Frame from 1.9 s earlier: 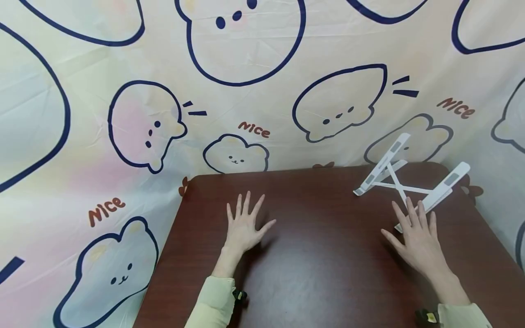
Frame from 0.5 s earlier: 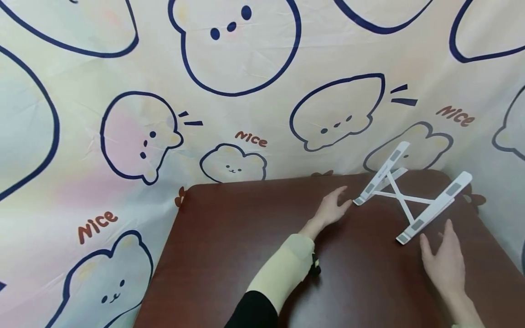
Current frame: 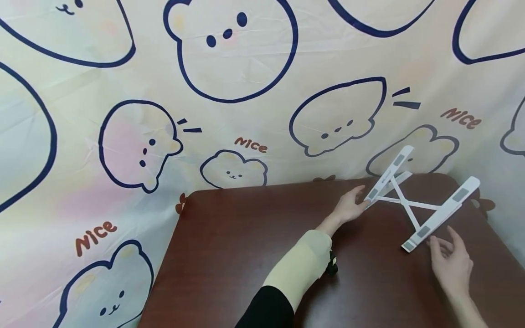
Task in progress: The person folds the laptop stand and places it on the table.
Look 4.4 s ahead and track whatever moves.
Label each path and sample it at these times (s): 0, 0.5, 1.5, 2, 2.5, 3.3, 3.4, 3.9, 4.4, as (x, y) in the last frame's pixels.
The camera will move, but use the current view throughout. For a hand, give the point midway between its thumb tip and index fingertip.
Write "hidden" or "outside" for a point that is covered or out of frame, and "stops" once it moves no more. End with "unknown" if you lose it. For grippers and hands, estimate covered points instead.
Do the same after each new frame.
white folding laptop stand: (409, 201) (410, 202) (389, 221) (368, 224) (353, 227) (331, 235) (329, 236) (321, 238) (320, 239)
left hand: (362, 193) (377, 185) (353, 201) (332, 211) (317, 215) (294, 227) (292, 227) (284, 231) (284, 231)
right hand: (438, 232) (438, 224) (423, 227) (400, 226) (382, 224) (358, 229) (356, 229) (348, 230) (346, 229)

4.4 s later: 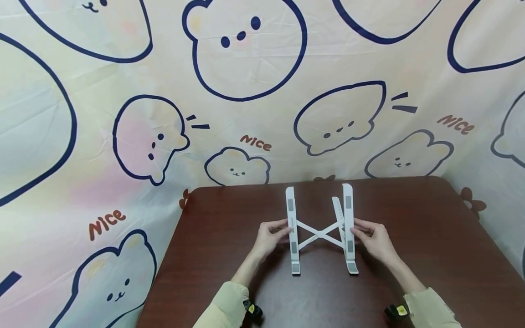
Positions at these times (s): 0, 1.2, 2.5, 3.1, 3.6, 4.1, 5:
white folding laptop stand: (321, 233) (320, 231) (317, 230) (315, 230) (315, 230) (313, 230) (309, 230)
right hand: (345, 225) (338, 227) (334, 227) (330, 227) (328, 227) (325, 227) (316, 228)

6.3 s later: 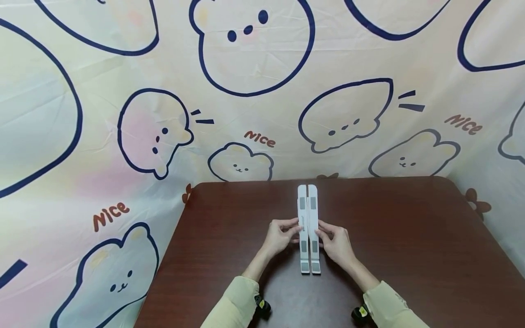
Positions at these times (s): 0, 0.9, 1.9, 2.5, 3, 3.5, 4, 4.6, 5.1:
left hand: (297, 224) (294, 225) (299, 243) (297, 242) (292, 237) (291, 233) (290, 235) (293, 232) (290, 227)
right hand: (310, 226) (312, 223) (308, 196) (310, 199) (313, 199) (317, 200) (318, 191) (321, 191) (324, 195)

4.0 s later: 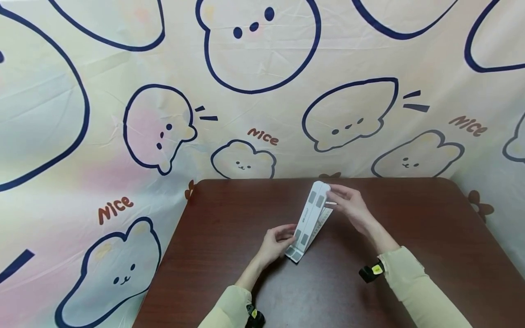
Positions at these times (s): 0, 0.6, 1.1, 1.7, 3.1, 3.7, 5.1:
left hand: (292, 233) (294, 230) (292, 225) (291, 222) (275, 231) (271, 223) (285, 239)
right hand: (320, 189) (323, 190) (326, 193) (327, 198) (327, 194) (328, 197) (341, 227)

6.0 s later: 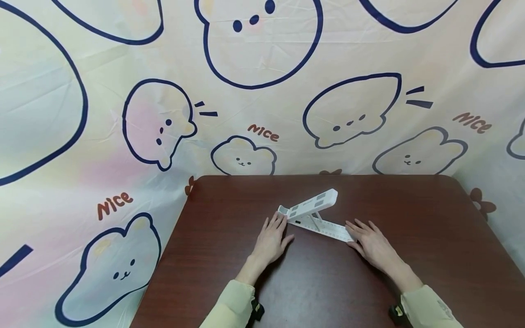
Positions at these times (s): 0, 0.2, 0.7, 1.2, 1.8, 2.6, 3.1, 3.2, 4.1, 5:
left hand: (284, 226) (285, 223) (285, 221) (287, 227) (290, 226) (292, 221) (294, 224) (296, 227) (303, 231) (305, 237)
right hand: (341, 234) (341, 235) (339, 238) (337, 234) (333, 239) (329, 244) (327, 242) (327, 239) (319, 245) (317, 247)

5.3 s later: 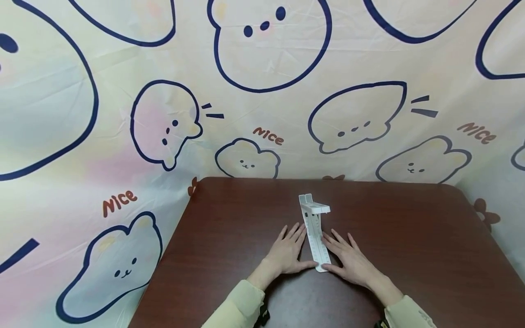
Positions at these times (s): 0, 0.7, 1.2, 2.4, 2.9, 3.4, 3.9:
right hand: (316, 251) (312, 253) (321, 234) (315, 206) (316, 195) (316, 189) (315, 184)

